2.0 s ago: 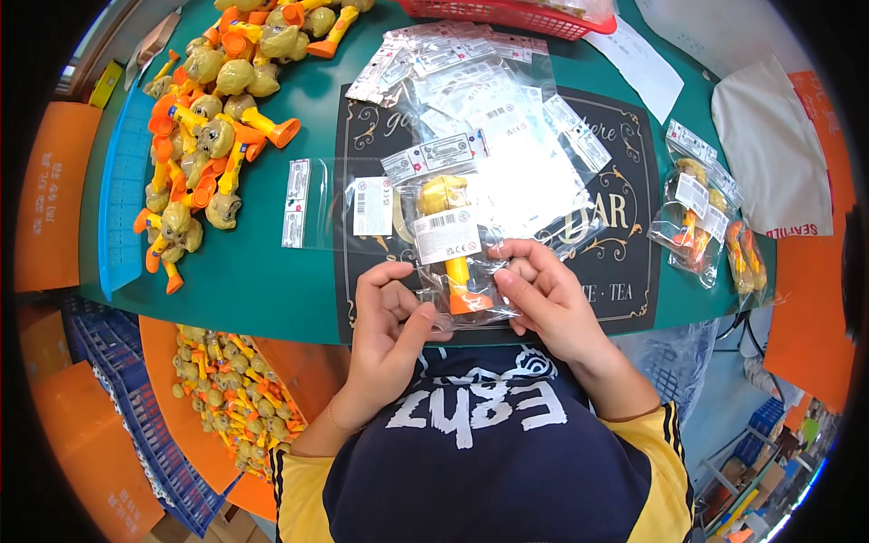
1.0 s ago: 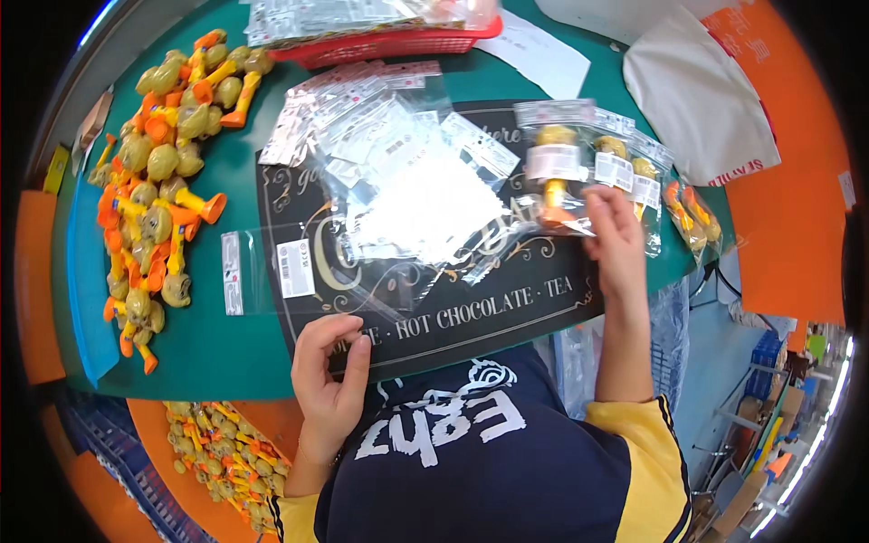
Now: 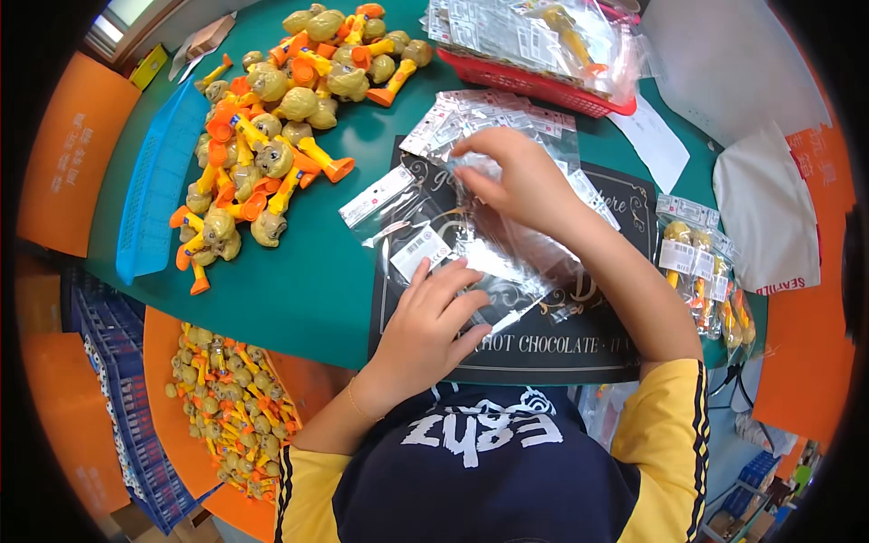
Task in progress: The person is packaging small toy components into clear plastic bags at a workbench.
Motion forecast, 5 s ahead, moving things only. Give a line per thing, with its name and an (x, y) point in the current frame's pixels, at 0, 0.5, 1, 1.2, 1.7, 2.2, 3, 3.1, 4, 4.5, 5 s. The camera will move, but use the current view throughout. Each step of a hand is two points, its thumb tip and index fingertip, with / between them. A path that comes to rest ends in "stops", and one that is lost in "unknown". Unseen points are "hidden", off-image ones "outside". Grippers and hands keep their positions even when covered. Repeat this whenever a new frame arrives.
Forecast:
clear plastic bag with barcode label: (411, 242) (409, 244) (407, 244) (410, 249) (408, 248) (422, 246) (470, 233) (474, 232) (477, 242) (452, 243) (441, 253)
yellow toy figure with orange base: (402, 73) (418, 73) (491, 238) (512, 278) (506, 309) (513, 321) (498, 314) (501, 312) (480, 298) (463, 272) (448, 267)
left hand: (486, 330)/(480, 307) (467, 317)/(463, 304) (461, 334)/(459, 307) (455, 330)/(451, 316) (450, 326)/(448, 314) (458, 327)/(458, 317) (477, 341)/(467, 320) (476, 342)/(461, 318) (482, 338)/(467, 342) (490, 351)/(483, 349) (491, 357)/(485, 349)
right hand: (462, 177)/(458, 157) (392, 114)/(400, 102) (537, 284)/(514, 271) (534, 323)/(523, 274) (540, 339)/(523, 303) (539, 347)/(525, 311) (515, 351)/(501, 300) (516, 349)/(503, 299) (505, 370)/(502, 331) (506, 324)/(523, 318) (508, 348)/(522, 340)

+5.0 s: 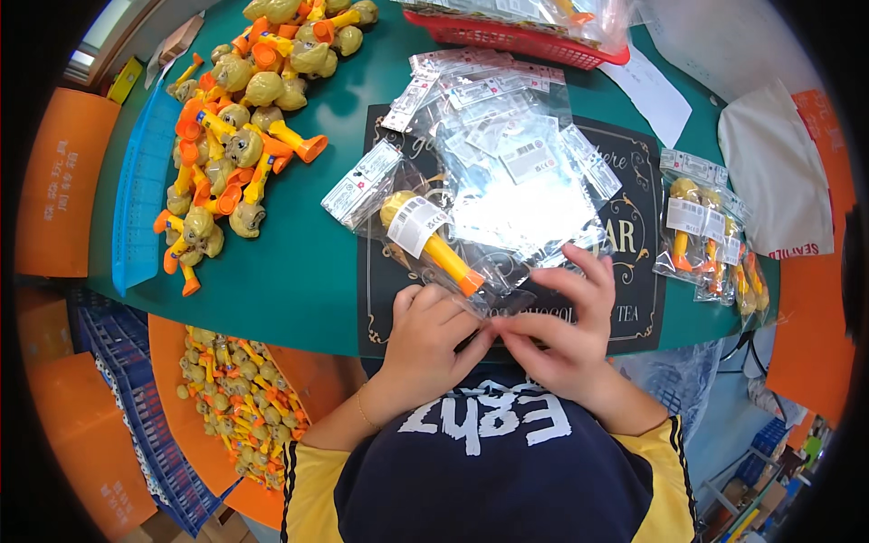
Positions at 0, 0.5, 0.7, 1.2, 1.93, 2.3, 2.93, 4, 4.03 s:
clear plastic bag with barcode label: (417, 227) (421, 228) (407, 241) (391, 242) (392, 247) (443, 223) (446, 210) (439, 215) (440, 215)
yellow toy figure with orange base: (429, 240) (432, 236) (419, 247) (412, 249) (399, 247) (453, 227) (452, 213) (443, 218) (444, 218)
empty clear plastic bag with printed header: hidden hidden hidden (504, 179) (504, 179) (504, 179) (504, 179) (510, 200) (510, 201)
left hand: (488, 333)/(481, 325) (491, 342)/(489, 337) (493, 343)/(490, 339) (420, 268)/(423, 231) (423, 307)/(443, 251) (457, 282)/(489, 250) (457, 247)/(488, 230) (463, 283)/(481, 258) (463, 283)/(481, 258)
right hand: (504, 324)/(518, 315) (472, 300)/(490, 274) (467, 296)/(484, 268) (466, 293)/(472, 265) (487, 301)/(472, 285) (523, 295)/(517, 271) (509, 294)/(501, 273) (532, 229)/(553, 170) (530, 232)/(551, 171)

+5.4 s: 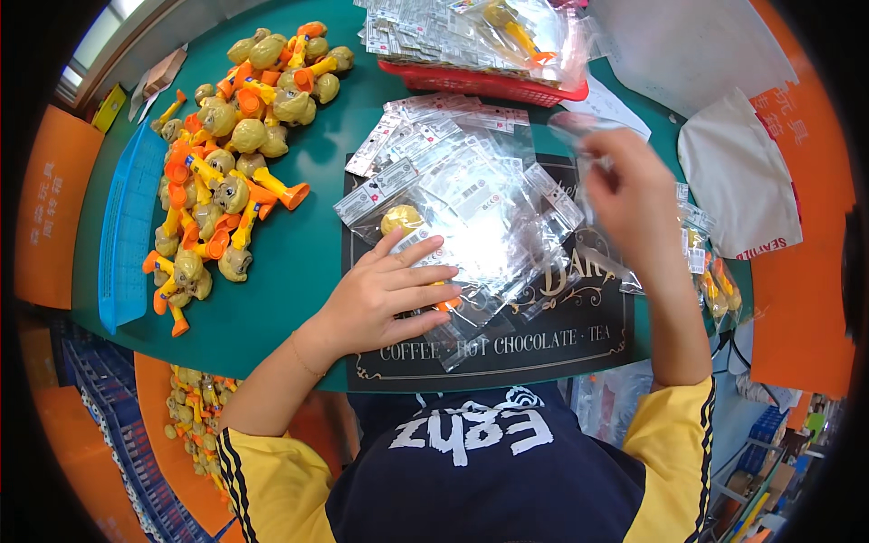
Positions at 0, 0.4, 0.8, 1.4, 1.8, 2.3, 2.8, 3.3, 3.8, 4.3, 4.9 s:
clear plastic bag with barcode label: (417, 255) (416, 257) (395, 264) (373, 185) (446, 220) (457, 215) (466, 217) stops
yellow toy figure with orange base: (421, 258) (421, 262) (400, 271) (381, 200) (448, 227) (460, 223) (467, 221) stops
empty clear plastic bag with printed header: (597, 190) (478, 237) (456, 227) (453, 219) hidden hidden hidden hidden hidden hidden hidden
left hand: (443, 317)/(456, 294) (440, 323)/(452, 301) (421, 332)/(433, 313) (403, 267)/(399, 254) (457, 315)/(483, 275) (465, 285)/(485, 263) (469, 303)/(502, 268) (470, 304)/(507, 268) stops
right hand: (581, 172)/(584, 149) (453, 208)/(454, 164) (461, 237)/(460, 185) (442, 239)/(443, 192) (532, 203)/(533, 171) (505, 304)/(501, 292) (531, 321)/(525, 313) (485, 331)/(481, 320) (498, 342)/(494, 332) (485, 343)/(482, 330) (491, 338)/(488, 332)

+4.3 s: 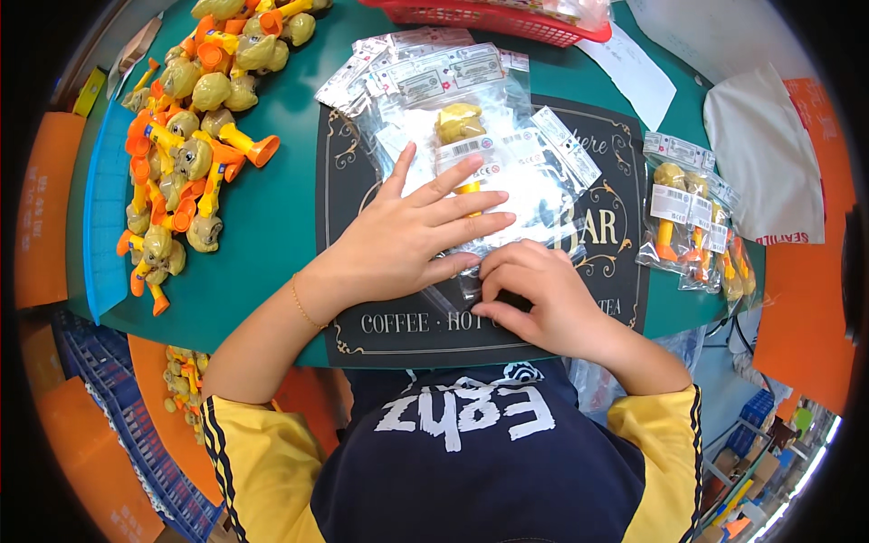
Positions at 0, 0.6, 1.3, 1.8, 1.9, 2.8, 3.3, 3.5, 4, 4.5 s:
clear plastic bag with barcode label: (466, 166) (468, 164) (466, 164) (469, 163) (463, 163) (465, 161) (458, 163) (448, 156) (448, 153) (466, 163)
yellow toy figure with orange base: (467, 171) (470, 170) (467, 170) (469, 169) (464, 168) (464, 171) (459, 175) (451, 170) (450, 168) (466, 176)
left hand: (470, 259)/(507, 222) (472, 263)/(510, 222) (471, 262)/(507, 223) (463, 256)/(504, 224) (457, 253)/(503, 225) (433, 285)/(454, 272) (426, 285)/(455, 274) (420, 276)/(448, 266) (424, 277)/(455, 268) (432, 290)/(467, 278)
right hand: (481, 312)/(477, 297) (488, 306)/(484, 300) (487, 304)/(479, 293) (610, 413)/(607, 408) (601, 406)/(597, 401) (580, 299)/(566, 285) (642, 336)/(644, 332) (617, 398)/(617, 390) (595, 363)/(591, 355) (539, 297)/(543, 283)

